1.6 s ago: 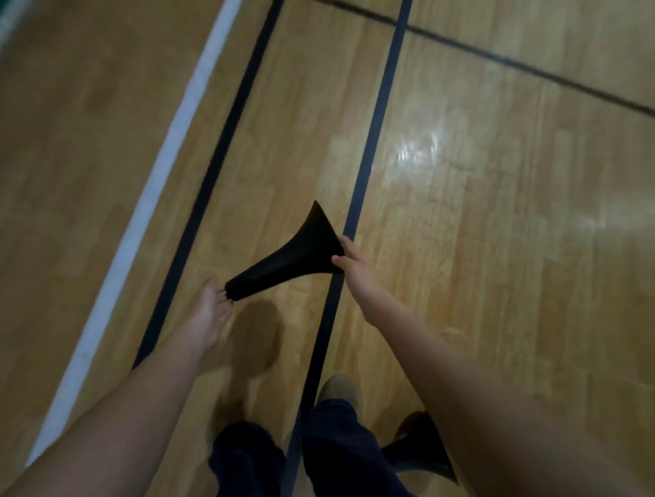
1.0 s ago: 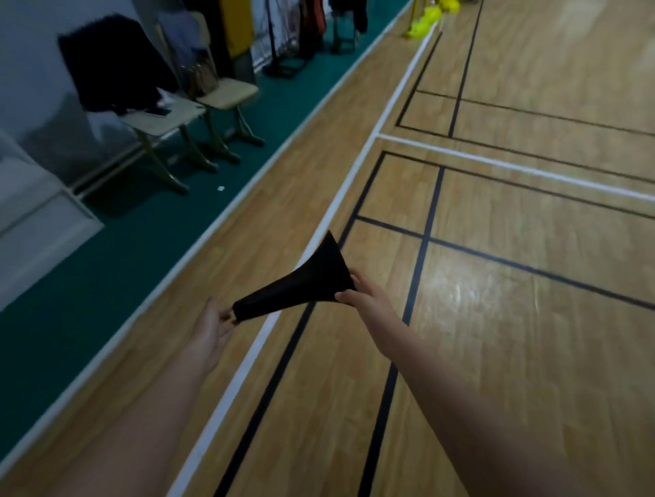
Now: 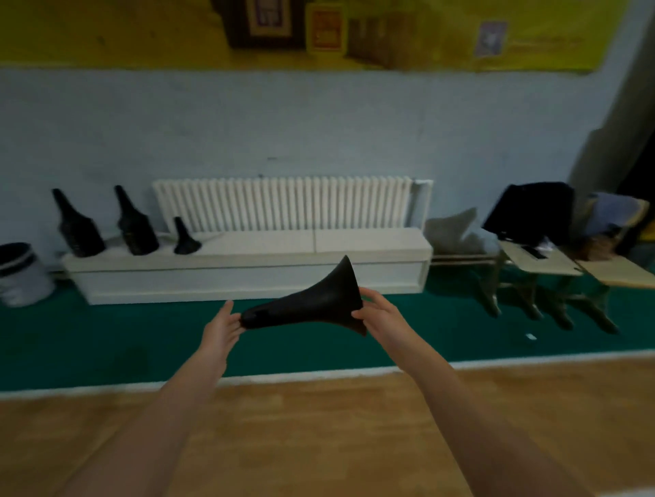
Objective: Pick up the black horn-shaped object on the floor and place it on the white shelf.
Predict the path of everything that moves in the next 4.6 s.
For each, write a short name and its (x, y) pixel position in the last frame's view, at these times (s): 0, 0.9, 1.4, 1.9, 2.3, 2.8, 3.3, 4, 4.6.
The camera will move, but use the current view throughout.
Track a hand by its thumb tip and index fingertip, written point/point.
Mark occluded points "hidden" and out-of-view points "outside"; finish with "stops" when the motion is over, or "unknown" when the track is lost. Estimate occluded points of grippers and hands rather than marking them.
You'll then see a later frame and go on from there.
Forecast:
black plastic horn-shaped cone: (317, 302) (162, 238) (119, 220) (153, 208) (173, 207) (188, 241) (196, 251) (196, 251) hidden
left hand: (235, 300)/(244, 314) (85, 218)/(88, 227) (48, 197)/(47, 202) (97, 173)/(95, 175) (139, 162)/(136, 162) (166, 194)/(164, 191) (176, 198)/(176, 199) (220, 179)/(219, 179) (221, 235)/(223, 240)
right hand: (353, 318)/(348, 294) (177, 212)/(172, 203) (126, 190)/(127, 184) (151, 183)/(152, 183) (176, 184)/(175, 185) (185, 210)/(189, 214) (191, 202)/(190, 201) (228, 181)/(227, 180) (183, 255)/(190, 259)

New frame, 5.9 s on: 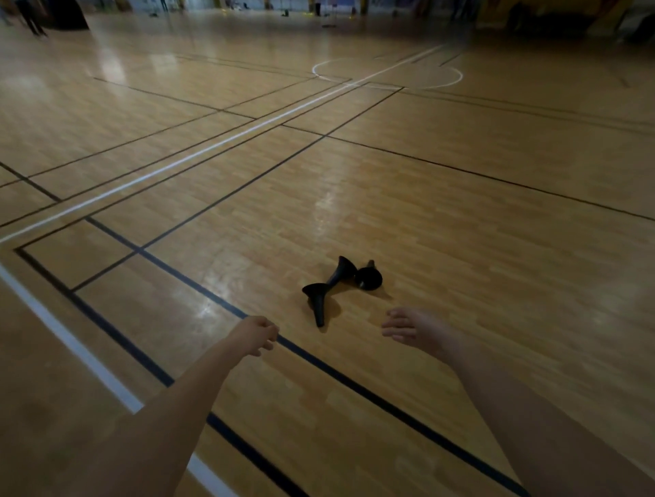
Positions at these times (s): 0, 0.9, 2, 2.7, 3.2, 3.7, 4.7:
black plastic horn-shaped cone: (316, 300) (316, 300) (316, 300) (315, 299) (316, 284) (298, 232) (245, 292)
left hand: (276, 324)/(278, 331) (318, 210)/(319, 217) (300, 266)/(299, 272) (316, 314)/(318, 320) (307, 306)/(308, 312) (280, 255)/(281, 263) (264, 345)/(258, 354)
right hand: (391, 312)/(387, 316) (369, 192)/(368, 196) (320, 242)/(318, 244) (323, 284)/(317, 281) (328, 267)/(319, 265) (315, 211)/(303, 210) (265, 251)/(242, 256)

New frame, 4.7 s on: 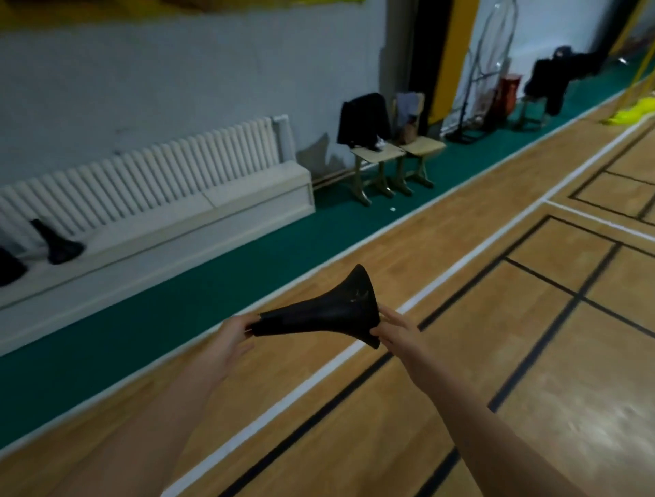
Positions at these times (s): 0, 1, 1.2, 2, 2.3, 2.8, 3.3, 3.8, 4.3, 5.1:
black plastic horn-shaped cone: (327, 313) (90, 235) (61, 225) (34, 186) (22, 176) (13, 202) (17, 211) (43, 229) (43, 229) hidden
left hand: (258, 317)/(262, 318) (12, 263)/(7, 265) outside outside outside outside outside (12, 200)/(8, 203) (11, 155)/(14, 158) (105, 123)/(108, 132)
right hand: (373, 331)/(362, 304) (124, 220)/(113, 211) (95, 209)/(79, 197) (57, 168)/(50, 164) (42, 160)/(32, 157) (38, 190)/(30, 184) (39, 199)/(48, 205) (41, 194)/(43, 200) (44, 143)/(42, 148) (106, 128)/(109, 126)

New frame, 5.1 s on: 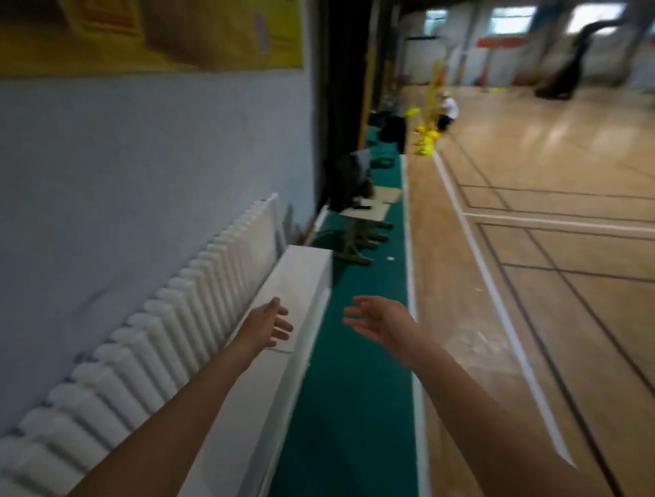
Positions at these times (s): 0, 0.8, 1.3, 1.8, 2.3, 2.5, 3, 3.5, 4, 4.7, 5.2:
left hand: (276, 300)/(287, 317) outside outside outside outside outside outside outside outside outside outside
right hand: (360, 307)/(351, 302) outside outside outside outside outside outside outside outside outside outside

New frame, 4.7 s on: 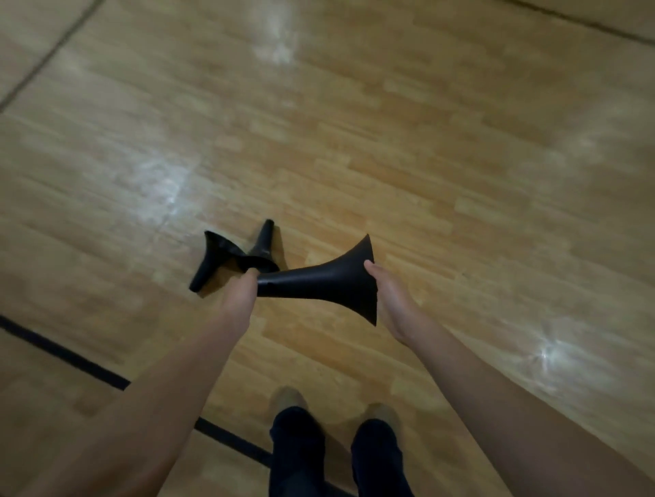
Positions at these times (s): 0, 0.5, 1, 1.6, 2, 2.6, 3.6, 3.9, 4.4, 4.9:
black plastic horn-shaped cone: (331, 282) (198, 230) outside hidden hidden hidden hidden hidden hidden hidden
left hand: (254, 271)/(256, 278) (10, 233)/(47, 244) outside unknown
right hand: (360, 253)/(366, 258) (225, 182)/(249, 177) outside unknown

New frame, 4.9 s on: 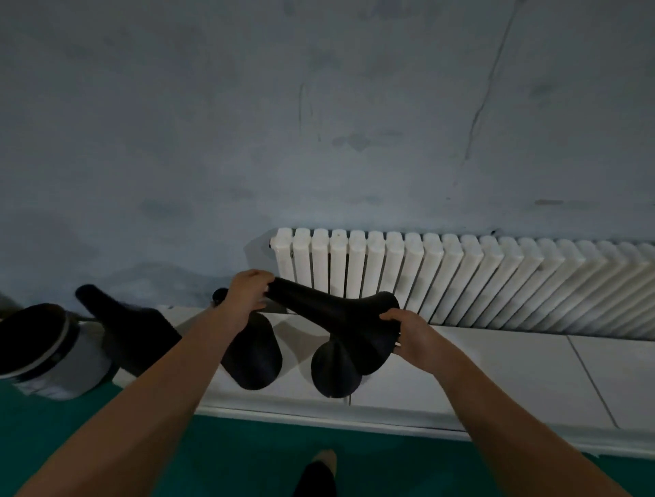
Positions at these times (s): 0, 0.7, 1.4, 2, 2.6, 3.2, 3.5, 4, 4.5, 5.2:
black plastic horn-shaped cone: (348, 321) (333, 327) (347, 340) (347, 340) hidden hidden hidden hidden hidden hidden
left hand: (274, 276)/(276, 278) (311, 278)/(314, 277) (346, 286)/(350, 285) (421, 255)/(428, 258) outside unknown
right hand: (376, 318)/(378, 314) (357, 314)/(352, 332) (393, 307)/(389, 316) (502, 302)/(487, 301) outside unknown

